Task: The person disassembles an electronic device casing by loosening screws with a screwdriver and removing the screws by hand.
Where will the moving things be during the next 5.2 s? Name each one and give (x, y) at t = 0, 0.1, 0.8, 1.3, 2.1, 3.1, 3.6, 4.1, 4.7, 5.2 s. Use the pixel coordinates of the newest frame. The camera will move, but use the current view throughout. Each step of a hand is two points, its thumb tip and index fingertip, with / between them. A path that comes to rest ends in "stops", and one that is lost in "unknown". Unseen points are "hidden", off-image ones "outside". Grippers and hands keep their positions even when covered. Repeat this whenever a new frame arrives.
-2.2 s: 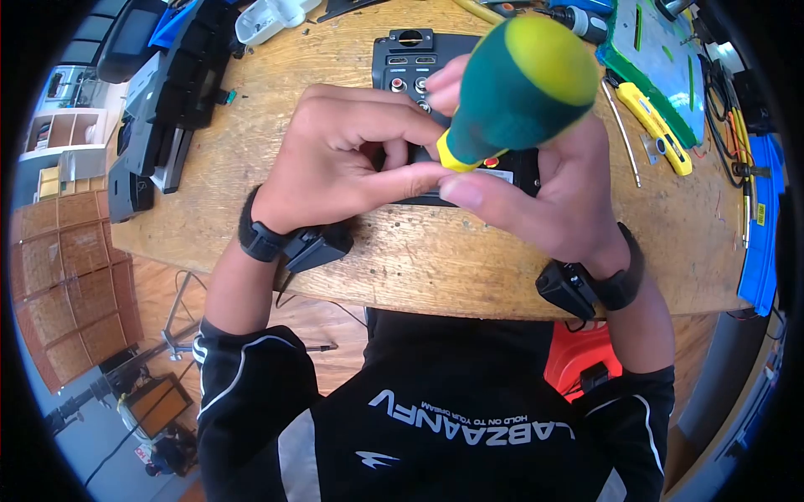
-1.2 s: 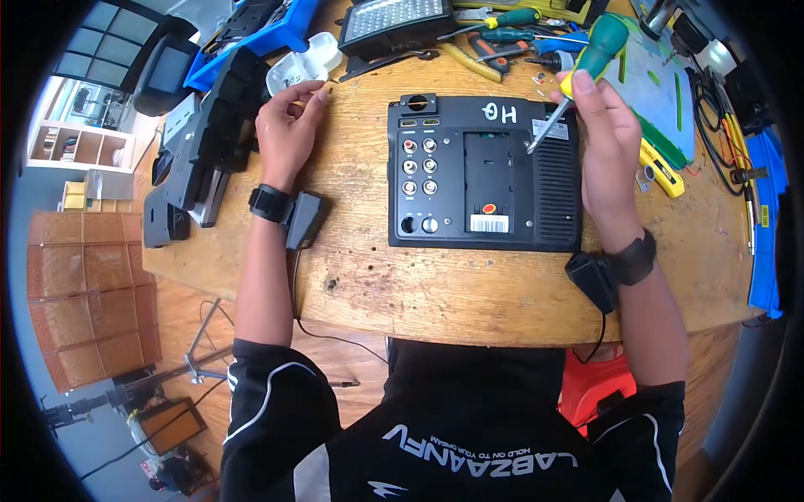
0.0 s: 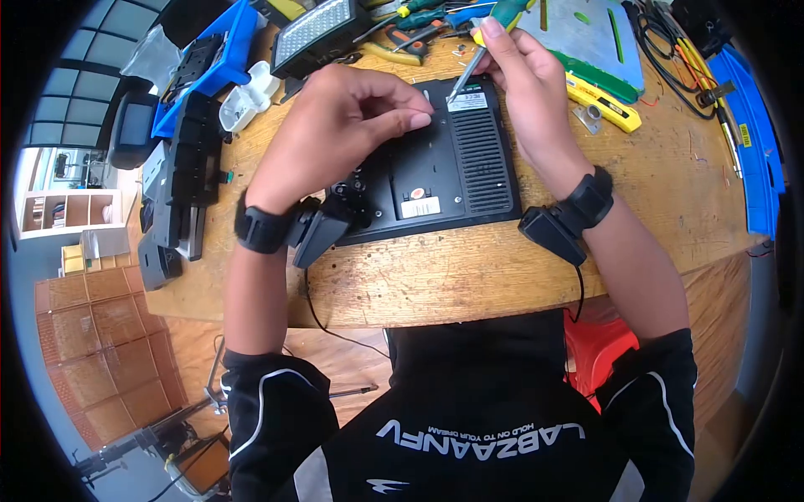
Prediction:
green and yellow screwdriver: (492, 28) (497, 24) (487, 33) (474, 35) (447, 37) (435, 45) (433, 54) (439, 53) (439, 63) (434, 64)
left hand: (416, 123)/(418, 115) (431, 122)/(428, 113) (434, 124)/(430, 115) (425, 111)/(440, 90) (433, 121)/(436, 103) (432, 110)/(434, 97) (431, 117)/(428, 102) (432, 117)/(430, 100) (430, 121)/(430, 102) (437, 115)/(433, 96)
right hand: (490, 28)/(469, 40) (493, 25)/(472, 39) (484, 26)/(472, 41) (460, 47)/(453, 41) (428, 89)/(439, 59) (426, 103)/(417, 70) (425, 109)/(418, 85) (426, 100)/(424, 79) (421, 106)/(418, 96) (425, 102)/(426, 94)

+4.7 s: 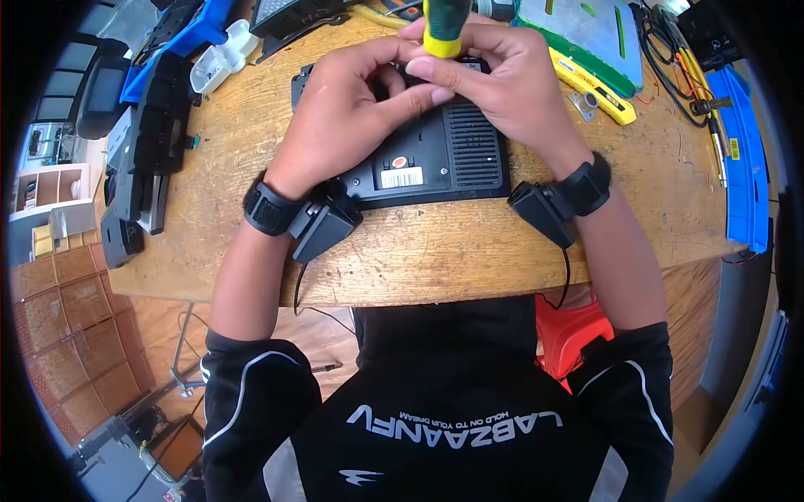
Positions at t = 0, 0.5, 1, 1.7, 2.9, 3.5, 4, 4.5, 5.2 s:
green and yellow screwdriver: (443, 25) (436, 26) (426, 23) (439, 32) (416, 20) (412, 26) (434, 23) (444, 20) (426, 16)
right hand: (417, 67)/(414, 57) (421, 64)/(422, 56) (420, 65)/(419, 47) (415, 70)/(431, 57) (421, 62)/(421, 53) (426, 68)/(420, 48) (423, 66)/(420, 47) (422, 60)/(426, 55) (421, 65)/(435, 58)

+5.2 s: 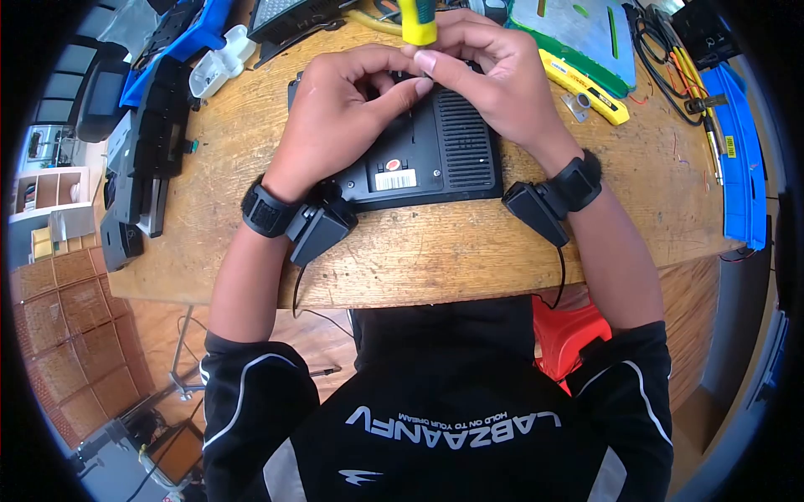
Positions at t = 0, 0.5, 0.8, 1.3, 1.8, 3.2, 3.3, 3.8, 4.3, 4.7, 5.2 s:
green and yellow screwdriver: (418, 21) (439, 17) (460, 10) outside (460, 1) outside outside outside (467, 54) (421, 87) (417, 99)
black electronic device casing: (396, 138) (396, 138) (396, 138) (396, 138) (396, 138) (396, 138) (396, 138) (396, 138) (396, 138) (392, 131) (404, 124)
left hand: (419, 89)/(411, 75) (419, 99)/(420, 80) (417, 97)/(424, 78) (414, 99)/(420, 80) (427, 103)/(418, 86) (429, 89)/(410, 83) (422, 85)/(408, 78) (251, 55)/(256, 51) (237, 78)/(233, 75) (323, 133)/(315, 57) (348, 150)/(340, 69)
right hand: (413, 69)/(427, 62) (420, 46)/(433, 56) (443, 29)/(448, 44) (436, 33)/(436, 37) (437, 35)/(434, 37) (437, 32)/(434, 34) (440, 31)/(436, 36) (427, 47)/(429, 41) (395, 97)/(391, 55) (361, 160)/(346, 108) (360, 168)/(350, 131)

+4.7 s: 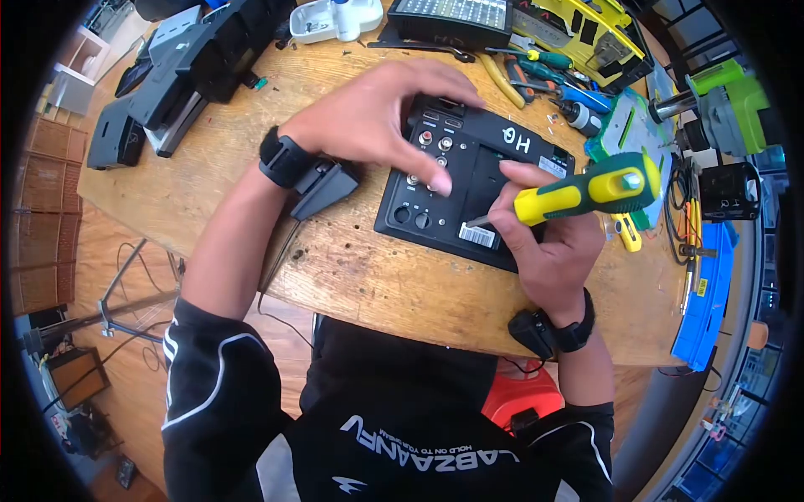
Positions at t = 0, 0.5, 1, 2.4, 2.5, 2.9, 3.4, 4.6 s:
green and yellow screwdriver: (572, 195) (561, 198) (552, 211) (541, 201) (548, 207) (547, 197) (499, 163) (513, 157)
black electronic device casing: (475, 184) (488, 184) (486, 182) (494, 181) stops
left hand: (444, 163)/(473, 92) (452, 189)/(482, 115) (453, 187)/(485, 117) (475, 235)/(480, 214) (479, 233)/(477, 210) (471, 230)/(482, 211) (463, 230)/(477, 196) (476, 236)/(471, 205)
right hand: (486, 215)/(502, 167) (475, 219)/(489, 185) (469, 228)/(480, 193) (475, 243)/(506, 187) (471, 249)/(501, 194) (477, 237)/(502, 179) (676, 450)/(763, 261) unknown

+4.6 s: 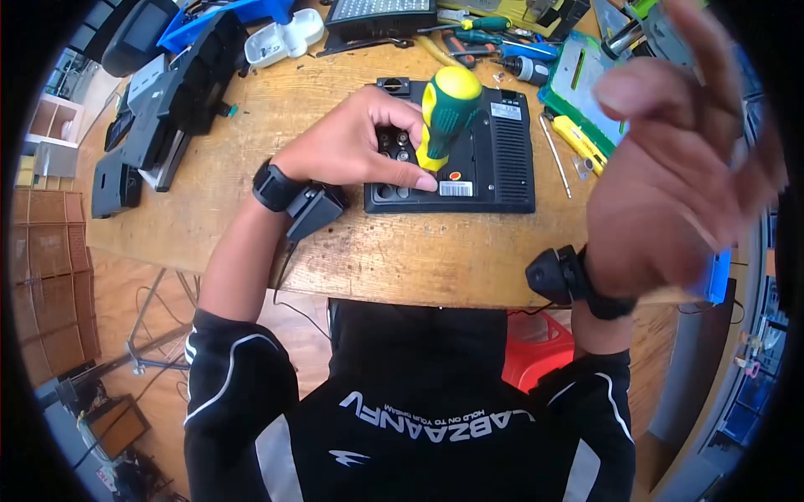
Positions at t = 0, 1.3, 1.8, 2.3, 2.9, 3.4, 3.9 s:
green and yellow screwdriver: (446, 117) (468, 117) (455, 122) (461, 132) (462, 127) (460, 137) (452, 138)
right hand: (719, 256)/(714, 43) (433, 167)/(445, 124) (430, 176)/(436, 134) (427, 182)/(433, 139) (425, 184)/(438, 140) stops

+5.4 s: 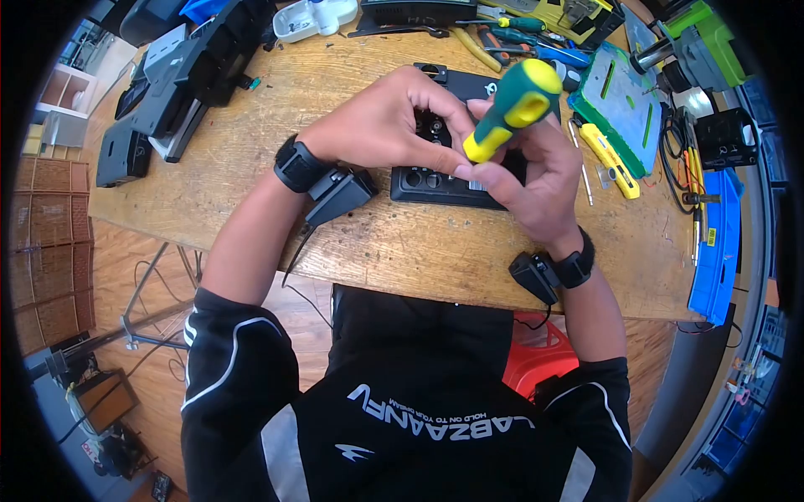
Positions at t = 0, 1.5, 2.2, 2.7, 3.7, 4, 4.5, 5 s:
green and yellow screwdriver: (511, 110) (594, 81) (588, 78) (588, 79) (587, 77) (586, 78) (599, 79) (590, 79)
left hand: (462, 178)/(469, 150) (445, 181)/(461, 165) (451, 189)/(457, 168) (450, 188)/(460, 170) (317, 42)/(316, 32) (322, 46)/(321, 33) (328, 44)/(324, 36) (329, 44)/(320, 43)
right hand: (468, 168)/(477, 125) (580, 88)/(557, 65) (569, 87)/(550, 68) (568, 87)/(550, 67) (565, 86)/(549, 68) (564, 87)/(548, 68) (580, 81)/(564, 63) (571, 84)/(554, 68)

